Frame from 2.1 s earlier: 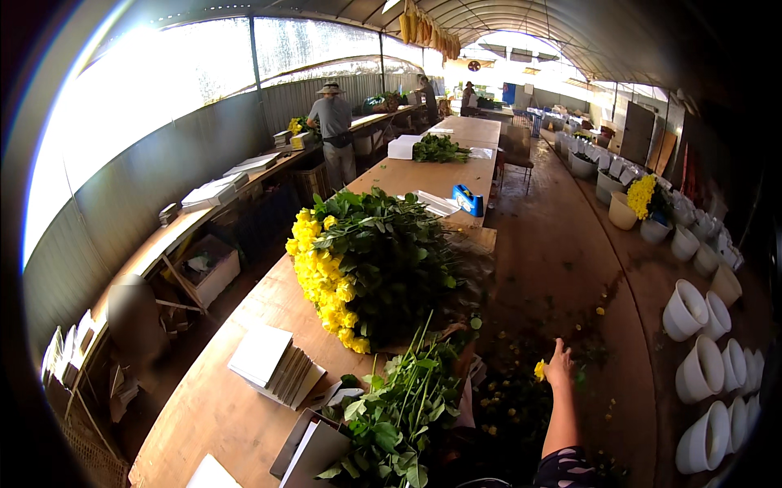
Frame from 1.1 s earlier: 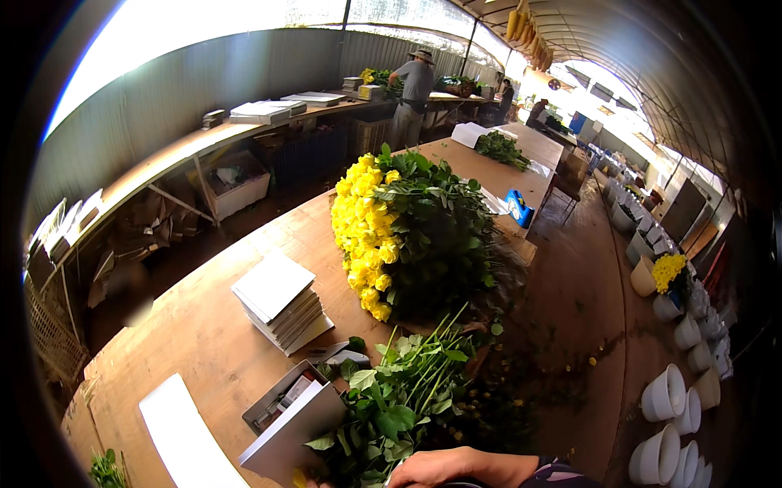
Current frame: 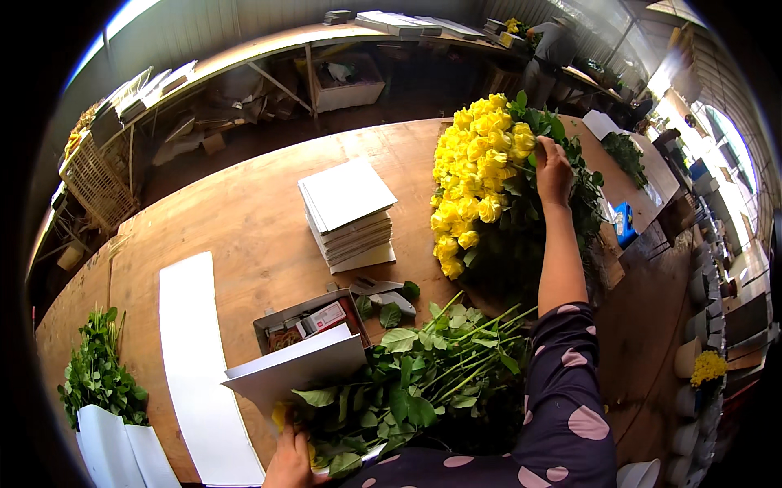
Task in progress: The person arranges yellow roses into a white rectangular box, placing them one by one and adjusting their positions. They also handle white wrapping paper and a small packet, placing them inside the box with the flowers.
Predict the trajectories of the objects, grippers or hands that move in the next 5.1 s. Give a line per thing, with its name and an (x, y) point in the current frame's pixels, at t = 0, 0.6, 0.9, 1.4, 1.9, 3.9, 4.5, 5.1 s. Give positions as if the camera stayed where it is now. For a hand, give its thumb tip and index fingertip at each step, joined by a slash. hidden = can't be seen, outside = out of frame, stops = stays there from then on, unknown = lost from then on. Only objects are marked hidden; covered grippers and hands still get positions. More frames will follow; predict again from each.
yellow rose with leafy stem: hidden hidden hidden hidden (508, 173) (604, 357) (532, 390) (410, 363)
yellow rose with loose petals: (524, 144) (690, 263) (718, 407) hidden hidden hidden hidden hidden
left hand: (331, 478)/(303, 427) (330, 468)/(303, 418) (332, 467)/(305, 423) (325, 474)/(301, 424) (323, 468)/(298, 417) (336, 461)/(310, 423) stops
right hand: (540, 148)/(541, 139) (692, 261)/(701, 246) (715, 401)/(726, 385) (598, 324)/(612, 307) (521, 182)/(524, 171) (621, 366)/(636, 350) (568, 391)/(589, 387) (463, 368)/(460, 359)

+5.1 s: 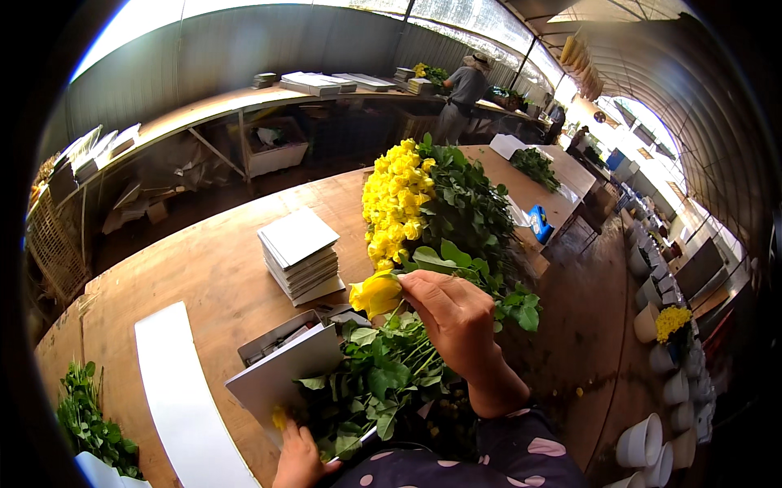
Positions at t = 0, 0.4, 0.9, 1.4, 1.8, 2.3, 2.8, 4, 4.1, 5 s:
yellow rose with leafy stem: (379, 294) (308, 359) (288, 382) (287, 397) (284, 401) (282, 401) (281, 404) hidden hidden hidden
white corrugated wrapping sheet: (288, 381) (288, 381) (288, 381) (288, 381) (288, 381) (288, 381) (297, 402) (293, 393) stops
left hand: (340, 467)/(305, 431) (342, 468)/(305, 426) (348, 459)/(312, 429) (330, 438)/(317, 427) (316, 438)/(311, 431) (254, 414)/(255, 411) (261, 412)/(261, 406) (305, 430)/(297, 414) (307, 430)/(299, 415) (319, 450)/(308, 428)
right hand: (412, 293)/(407, 278) (351, 364)/(333, 348) (311, 384)/(308, 378) (307, 390)/(301, 386) (312, 400)/(301, 392) (313, 405)/(298, 393) (311, 407)/(296, 394) (328, 432)/(329, 425) (334, 434)/(334, 430) (309, 342)/(307, 338)

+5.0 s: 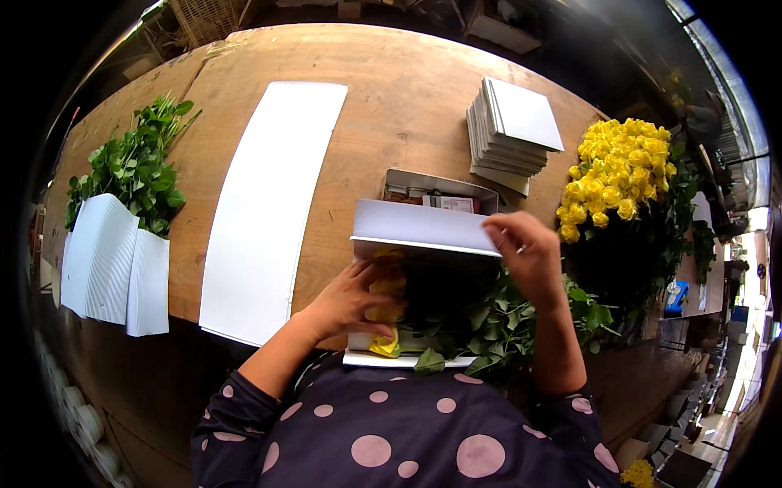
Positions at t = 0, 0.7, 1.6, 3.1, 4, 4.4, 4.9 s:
white square cardboard divider: (525, 113) (534, 117) (426, 283) (412, 291) (411, 302) stops
white corrugated wrapping sheet: (422, 262) (422, 262) (422, 262) (422, 262) (422, 262) (422, 262) (426, 241)
left hand: (392, 335)/(402, 306) (384, 334)/(394, 308) (382, 300)/(391, 275) (366, 284)/(371, 256) (433, 318)/(440, 279) (426, 341)/(442, 280) (424, 340)/(438, 277)
right hand: (494, 231)/(495, 225) (558, 148)/(561, 152) (464, 343)/(468, 288) (451, 339)/(440, 289) (456, 341)/(446, 295) (456, 341)/(446, 300) (458, 219)/(457, 191)

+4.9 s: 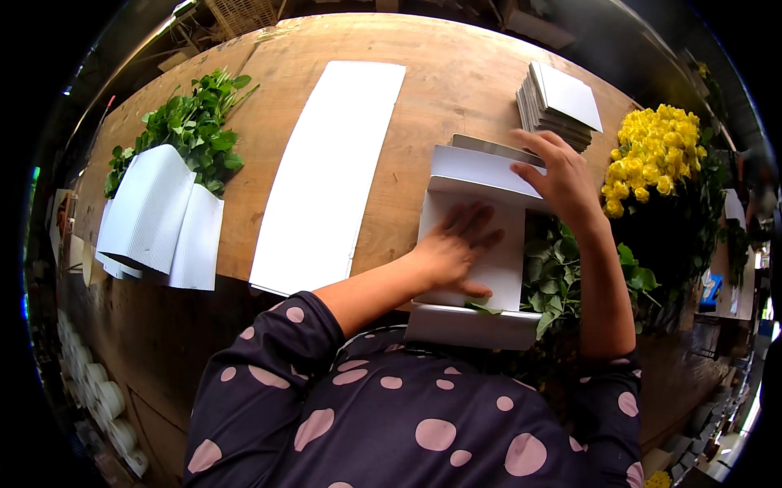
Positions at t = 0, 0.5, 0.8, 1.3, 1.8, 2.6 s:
white square cardboard divider: (473, 250) (476, 268) (481, 271) (481, 292) (459, 287) (470, 298)
white corrugated wrapping sheet: (486, 193) (459, 215) (460, 219) (469, 235) (476, 254) (485, 277)
left hand: (483, 294)/(495, 232) (488, 294)/(495, 238) (493, 286)/(495, 248) (483, 299)/(488, 288) (515, 255)/(532, 230) (486, 316)/(515, 298)
right hand: (515, 170)/(513, 147) (491, 224)/(480, 219) (490, 231)/(479, 225) (486, 265)/(483, 258) (506, 285)/(486, 267) (439, 356)/(458, 338)

